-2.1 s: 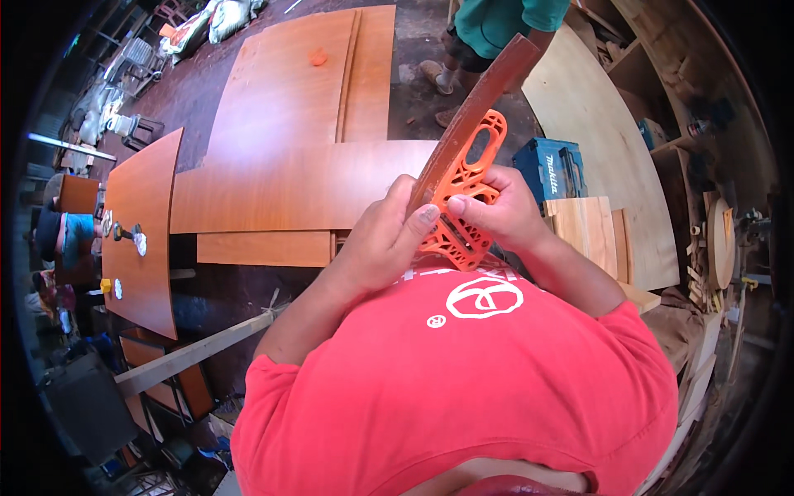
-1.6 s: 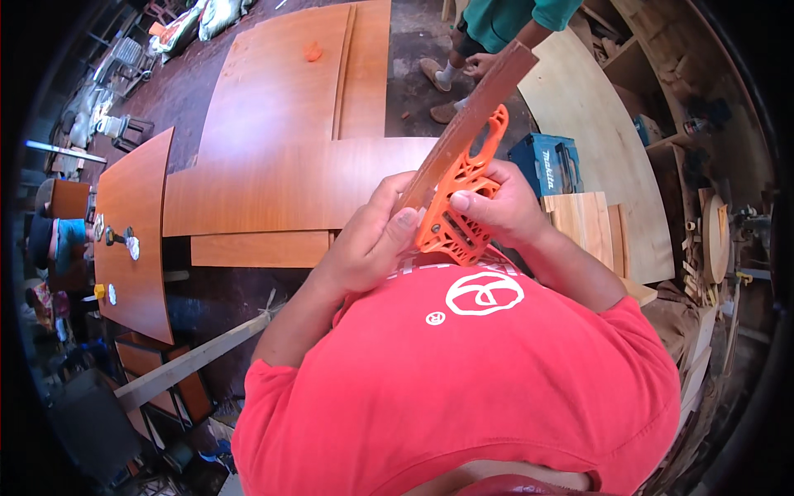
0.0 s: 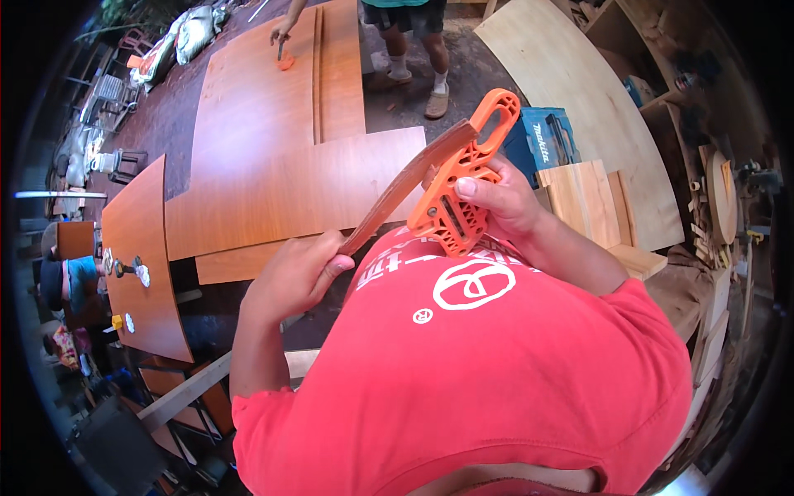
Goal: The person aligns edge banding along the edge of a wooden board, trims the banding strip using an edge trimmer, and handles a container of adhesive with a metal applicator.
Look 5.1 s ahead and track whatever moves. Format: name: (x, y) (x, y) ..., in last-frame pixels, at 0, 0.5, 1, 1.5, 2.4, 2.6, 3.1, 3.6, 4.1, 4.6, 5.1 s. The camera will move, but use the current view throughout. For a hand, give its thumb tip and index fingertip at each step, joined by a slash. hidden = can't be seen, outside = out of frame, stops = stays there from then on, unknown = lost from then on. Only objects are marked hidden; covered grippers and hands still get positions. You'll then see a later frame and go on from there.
brown edge banding strip: (403, 181) (371, 214) (279, 203) (272, 133) (382, 140) (379, 129) (267, 112) (272, 101) (282, 130) (273, 143) (248, 158)
orange plastic edge trimmer: (463, 180) (456, 180) (495, 139) (432, 147) (446, 71) (431, 74) (400, 164) (385, 191) (397, 214) (408, 222) (412, 228)
left hand: (350, 257)/(337, 251) (323, 278)/(308, 277) (278, 243)/(282, 256) (293, 117)/(303, 112) (355, 231)/(358, 226) (361, 230)/(360, 231) (308, 184)/(312, 185) (319, 185)/(321, 184) (331, 217)/(333, 215) (343, 235)/(340, 232) (348, 245)/(344, 245)
right hand: (463, 178)/(437, 155) (456, 180)/(432, 159) (505, 121)/(474, 103) (428, 141)/(402, 123) (439, 61)/(418, 51) (424, 58)/(397, 44) (389, 161)/(365, 146) (366, 186)/(357, 180) (389, 216)/(370, 208) (400, 229)/(382, 220) (406, 242)/(388, 231)

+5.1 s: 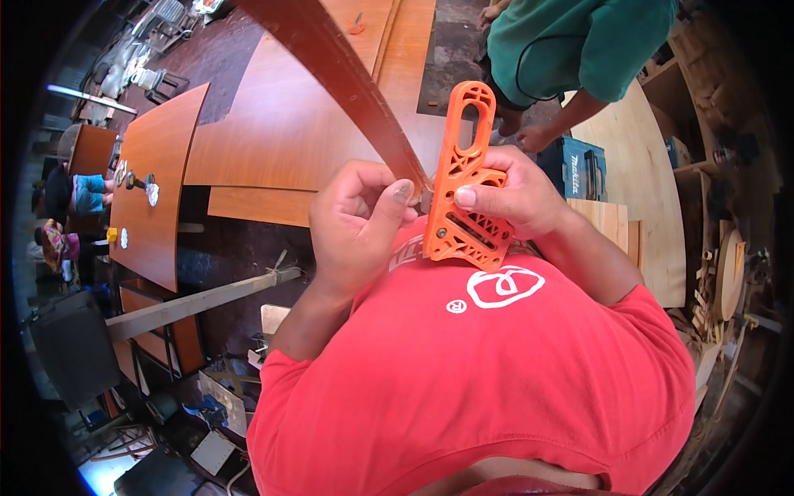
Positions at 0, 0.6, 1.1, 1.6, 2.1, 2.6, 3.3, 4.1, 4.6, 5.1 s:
brown edge banding strip: (335, 68) (371, 60) (371, 54) (384, 53) (424, 59) (432, 60) (433, 42) (423, 3) (475, 18) (495, 55)
orange plastic edge trimmer: (466, 184) (457, 165) (453, 155) (450, 142) (462, 133) (466, 133) (462, 130) (434, 138) (420, 167) (449, 166)
left hand: (403, 179)/(397, 180) (393, 150)/(388, 155) (392, 153)/(387, 155) (393, 134)/(391, 136) (403, 154)/(405, 151) (405, 157)/(403, 156) (401, 127)/(405, 126) (379, 131)/(382, 159) (371, 159)/(373, 183) (381, 179)/(361, 200)
right hand: (461, 191)/(440, 182) (446, 176)/(433, 168) (444, 160)/(430, 157) (442, 149)/(429, 141) (451, 134)/(435, 133) (456, 135)/(438, 130) (456, 136)/(428, 120) (429, 123)/(408, 108) (420, 154)/(394, 147) (454, 151)/(421, 136)

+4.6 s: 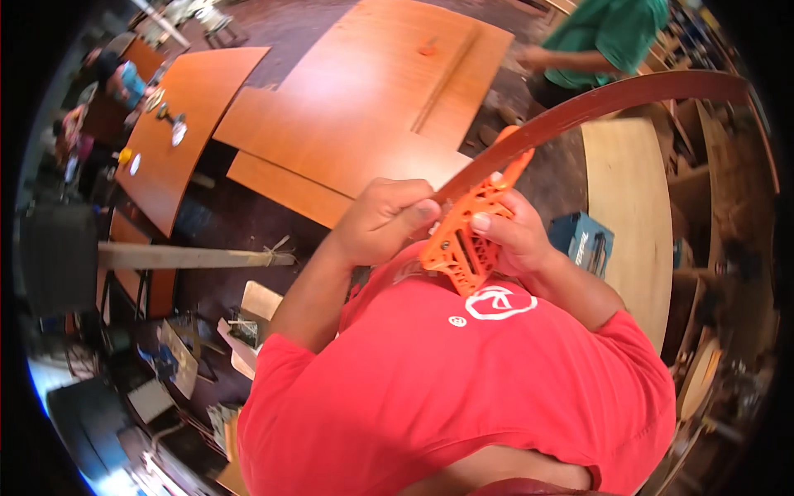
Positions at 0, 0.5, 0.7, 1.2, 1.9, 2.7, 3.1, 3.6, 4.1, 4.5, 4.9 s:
brown edge banding strip: (571, 112) (571, 148) (563, 153) (534, 171) (488, 186) (427, 215) (423, 216) (369, 172) (449, 78) (464, 97) (496, 144)
orange plastic edge trimmer: (474, 221) (500, 229) (499, 229) (489, 239) (498, 236) (546, 221) (550, 220) (613, 217) (522, 194) (470, 213) (450, 223)
left hand: (440, 201)/(427, 220) (442, 222)/(413, 232) (424, 235)/(395, 239) (394, 263)/(368, 261) (355, 288)/(330, 281) (315, 282)/(296, 281) (313, 278)/(296, 281) (284, 248)/(277, 262) (413, 191)/(421, 208) (430, 193)/(435, 208) (427, 203)/(428, 207)
right hand: (481, 212)/(455, 193) (511, 220)/(483, 193) (512, 219)/(486, 194) (497, 233)/(471, 208) (513, 228)/(489, 198) (566, 210)/(547, 185) (573, 210)/(551, 180) (638, 205)/(625, 176) (525, 187)/(526, 158) (533, 180)/(510, 164) (465, 189)/(460, 192)

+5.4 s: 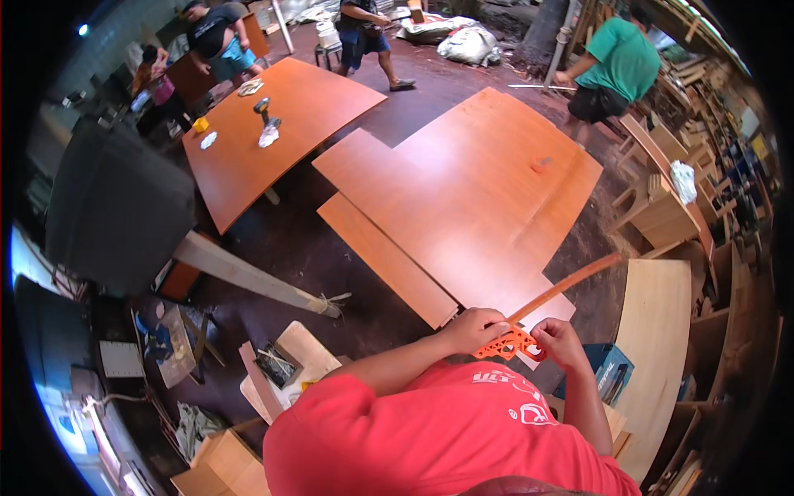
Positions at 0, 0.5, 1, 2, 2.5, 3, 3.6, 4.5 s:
brown edge banding strip: (562, 285) (568, 264) (616, 298) (598, 297) (568, 290) (533, 335) (565, 373) (520, 324)
orange plastic edge trimmer: (511, 343) (542, 329) (590, 351) (559, 346) (529, 336) (482, 344) (457, 307) (467, 279)
left hand: (505, 324)/(501, 326) (517, 308)/(511, 319) (562, 329)/(552, 339) (533, 326)/(525, 335) (512, 312)/(503, 320) (476, 324)/(465, 329) (449, 286)/(443, 295) (455, 269)/(454, 273)
right hand: (535, 329)/(535, 334) (594, 310)/(599, 292) (658, 263)/(651, 262) (651, 268)/(640, 262) (614, 305)/(608, 297) (540, 330)/(533, 325) (568, 364)/(560, 366) (540, 351)/(535, 355)

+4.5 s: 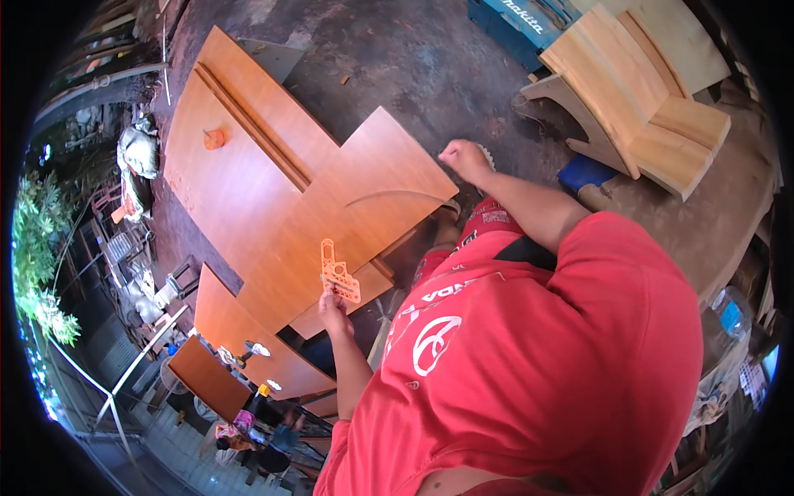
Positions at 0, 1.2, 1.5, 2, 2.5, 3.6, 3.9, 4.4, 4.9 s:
orange plastic edge trimmer: (336, 275) (367, 304) (360, 280) (329, 229) (318, 241) stops
orange adhesive cup with metal applicator: (215, 139) (215, 139) (215, 139) (215, 139) (215, 139) (262, 163) (317, 222) (379, 160) (394, 133)
left hand: (328, 287)/(333, 281) (357, 324)/(361, 318) (356, 299)/(360, 292) (328, 237)/(331, 232) (339, 214)/(329, 221) (339, 204)/(330, 210) (316, 227)/(323, 193) (354, 174)/(367, 138) (365, 148)/(378, 116)
right hand: (441, 153)/(447, 156) (384, 84)/(392, 88) (485, 133)/(477, 102) (510, 72)/(508, 54) (263, 117)/(271, 108) (273, 142)/(274, 140) (338, 199)/(333, 200) (413, 177)/(392, 146) (430, 144)/(393, 112)

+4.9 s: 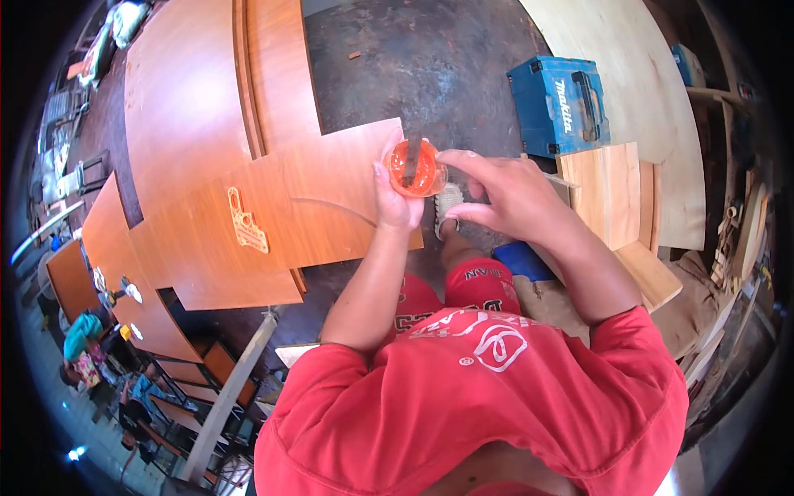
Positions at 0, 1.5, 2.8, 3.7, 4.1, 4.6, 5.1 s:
orange adhesive cup with metal applicator: (414, 167) (327, 146) stops
left hand: (368, 160)/(397, 129) (300, 129)/(336, 118) stops
right hand: (458, 214)/(444, 155) (422, 153)/(401, 141) (393, 140)/(398, 117) (386, 143)/(402, 116) (382, 140)/(394, 110) (382, 156)/(400, 122) (392, 207)/(408, 166)

